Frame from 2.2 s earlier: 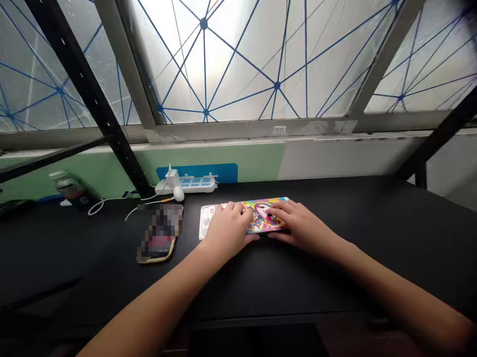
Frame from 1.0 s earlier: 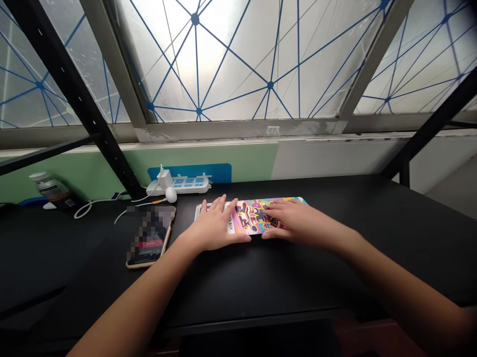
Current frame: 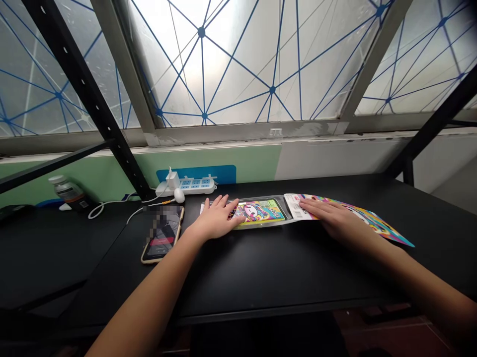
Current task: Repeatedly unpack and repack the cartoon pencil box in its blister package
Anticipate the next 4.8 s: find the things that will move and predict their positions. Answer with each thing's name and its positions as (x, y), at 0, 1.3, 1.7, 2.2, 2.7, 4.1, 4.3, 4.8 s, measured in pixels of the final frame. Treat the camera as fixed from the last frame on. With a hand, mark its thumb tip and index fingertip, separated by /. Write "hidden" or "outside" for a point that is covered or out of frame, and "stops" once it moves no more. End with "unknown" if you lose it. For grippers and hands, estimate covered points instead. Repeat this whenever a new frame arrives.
colorful cartoon backing card: (341, 216) (255, 241) (254, 237) (256, 237) (256, 232) stops
green cartoon pencil box: (250, 212) (248, 209) (250, 207) (250, 207) (247, 208) (258, 252) (259, 247) (263, 247)
left hand: (246, 217)/(237, 201) (238, 211)/(241, 202) stops
right hand: (318, 215)/(298, 204) (236, 267)/(218, 252) (231, 259)/(218, 248) (235, 247)/(232, 250) (259, 204)/(260, 200) (298, 259)/(285, 244) (291, 268)/(283, 233) (293, 251)/(286, 228)

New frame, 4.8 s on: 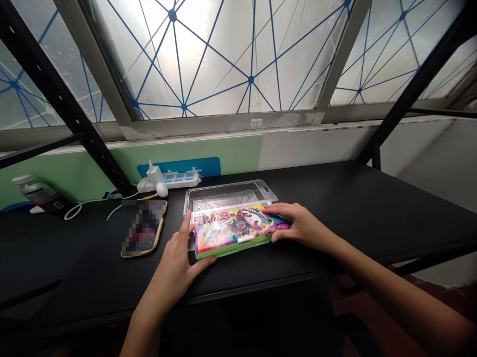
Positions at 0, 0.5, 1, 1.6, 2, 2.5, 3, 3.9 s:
green cartoon pencil box: (241, 231) (245, 234) (243, 230) (241, 233) (235, 230) (233, 227) (233, 224) (237, 231)
left hand: (207, 253)/(188, 213) (208, 253)/(190, 215) (205, 244)/(200, 227) (208, 248)/(202, 226) (207, 252)/(186, 214) (203, 245)/(185, 211) (198, 238)/(200, 221) (189, 238)/(189, 220)
right hand: (268, 232)/(264, 213) (281, 211)/(275, 214) (277, 230)/(270, 215) (275, 217)/(274, 211) (234, 223)/(234, 217) (232, 216)/(233, 217) (232, 211)/(231, 209) (282, 236)/(270, 218)

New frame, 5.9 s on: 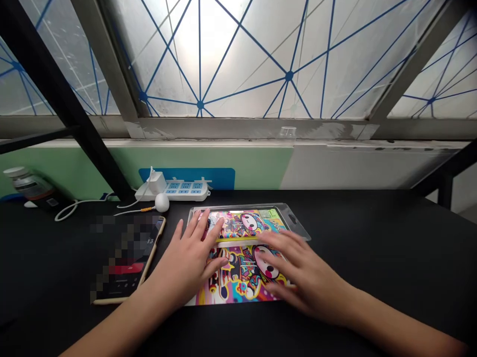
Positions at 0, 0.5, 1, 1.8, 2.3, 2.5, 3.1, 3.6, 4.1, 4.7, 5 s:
colorful cartoon backing card: (246, 272) (256, 291) (267, 315) (307, 270) (324, 255) (328, 255) (340, 250) (350, 250) (320, 264) (339, 267) (308, 263)
clear plastic blister tray: (246, 224) (227, 227) (222, 226) (225, 240) (225, 250) (228, 252) (226, 250) (227, 250) (231, 256) (262, 262) (259, 262)
green cartoon pencil box: (242, 224) (223, 226) (220, 224) (224, 241) (227, 249) (229, 250) (228, 248) (229, 249) (233, 255) (257, 261) (232, 261)
left hand: (225, 255)/(223, 220) (218, 242)/(210, 226) (220, 242)/(221, 219) (226, 253)/(226, 237) (228, 266)/(231, 237) (228, 266)/(231, 237) (227, 267)/(231, 238) (228, 267)/(231, 237) (243, 271)/(244, 244) (231, 250)/(233, 227) (234, 259)/(235, 226)
right hand: (270, 285)/(256, 257) (268, 336)/(253, 290) (260, 288)/(274, 275) (291, 226)/(293, 229) (295, 227)/(302, 235) (298, 226)/(307, 235) (306, 224)/(316, 230) (310, 223)/(321, 228) (287, 229)/(296, 237) (314, 249)/(303, 233) (285, 246)/(281, 229)

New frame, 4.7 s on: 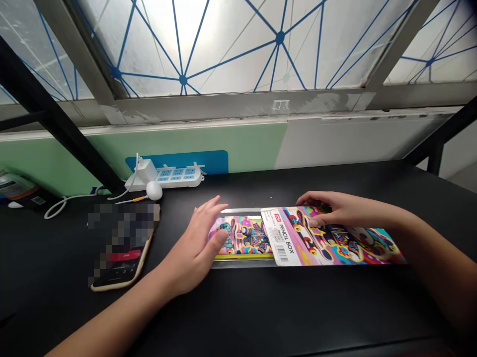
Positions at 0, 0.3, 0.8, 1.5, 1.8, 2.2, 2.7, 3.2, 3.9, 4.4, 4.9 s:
colorful cartoon backing card: (332, 235) (303, 235) (264, 232) (258, 233) (252, 219) (238, 238) (252, 246) (247, 216) (250, 227) stops
clear plastic blister tray: (257, 238) (252, 238) (252, 229) (252, 216) (252, 213) (237, 223) (252, 228) (248, 226) (250, 222) hidden hidden
green cartoon pencil box: (252, 237) (226, 238) (234, 224) (245, 205) (248, 200) (237, 224) (250, 226) (248, 226) (250, 223) hidden hidden
left hand: (225, 228)/(227, 207) (228, 236)/(228, 205) (193, 205)/(188, 187) (199, 205)/(197, 199) (187, 194)/(201, 197) (199, 210)/(204, 216) (226, 243)/(222, 211) (223, 239)/(230, 208) (218, 228)/(224, 209) (226, 246)/(230, 237) (236, 261)/(225, 211)
right hand: (308, 221)/(297, 209) (280, 221)/(276, 207) (246, 218)/(245, 196) (275, 214)/(282, 208) (285, 208)/(294, 204) (290, 236)/(289, 241) (272, 256)/(277, 257) (279, 236)/(272, 198) (279, 229)/(277, 208) (271, 240)/(260, 230) (272, 277)/(247, 232)

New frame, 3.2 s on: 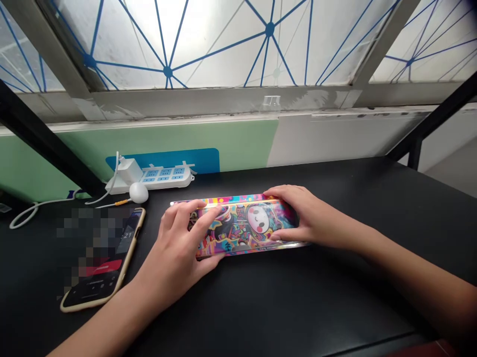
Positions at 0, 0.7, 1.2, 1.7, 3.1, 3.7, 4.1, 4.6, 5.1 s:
colorful cartoon backing card: (238, 216) (242, 229) (242, 227) (242, 228) (314, 224) (334, 211) (319, 249) (239, 266) (246, 262)
clear plastic blister tray: (240, 227) (242, 223) hidden hidden (239, 231) (218, 219) (222, 213) (234, 209) (232, 211)
green cartoon pencil box: (240, 227) (242, 225) hidden hidden (233, 230) (214, 218) (219, 212) (229, 209) (228, 210)
left hand: (214, 243)/(220, 209) (208, 232)/(213, 211) (216, 250)/(220, 240) (228, 266)/(216, 212) (227, 266)/(216, 214) (200, 252)/(194, 208) (200, 222)/(197, 201) (206, 228)/(210, 209) (207, 229)/(210, 209)
right hand: (272, 236)/(265, 197) (273, 230)/(270, 208) (264, 241)/(252, 231) (266, 281)/(239, 234) (296, 255)/(276, 234) (299, 218)/(265, 201) (298, 264)/(253, 253) (199, 348)/(177, 288) (191, 330)/(178, 275)

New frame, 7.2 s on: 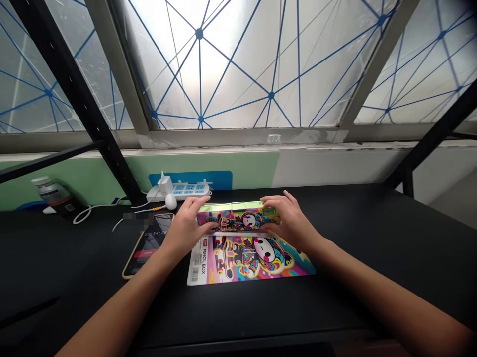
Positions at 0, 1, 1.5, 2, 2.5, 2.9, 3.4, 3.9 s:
green cartoon pencil box: (238, 216) (251, 261) (259, 262) (265, 272) (265, 275) (263, 269) (266, 263) (258, 261)
left hand: (214, 218)/(212, 198) (217, 280)/(209, 245) (215, 281)/(205, 238) (215, 289)/(205, 238) (214, 282)/(208, 250) (213, 274)/(209, 252) (219, 285)/(219, 270) (217, 286)/(218, 264)
right hand: (264, 220)/(263, 207) (286, 283)/(280, 259) (288, 277)/(285, 247) (308, 241)/(304, 237) (319, 253)/(297, 249) (295, 290)/(296, 245) (302, 250)/(304, 242) (277, 253)/(272, 242)

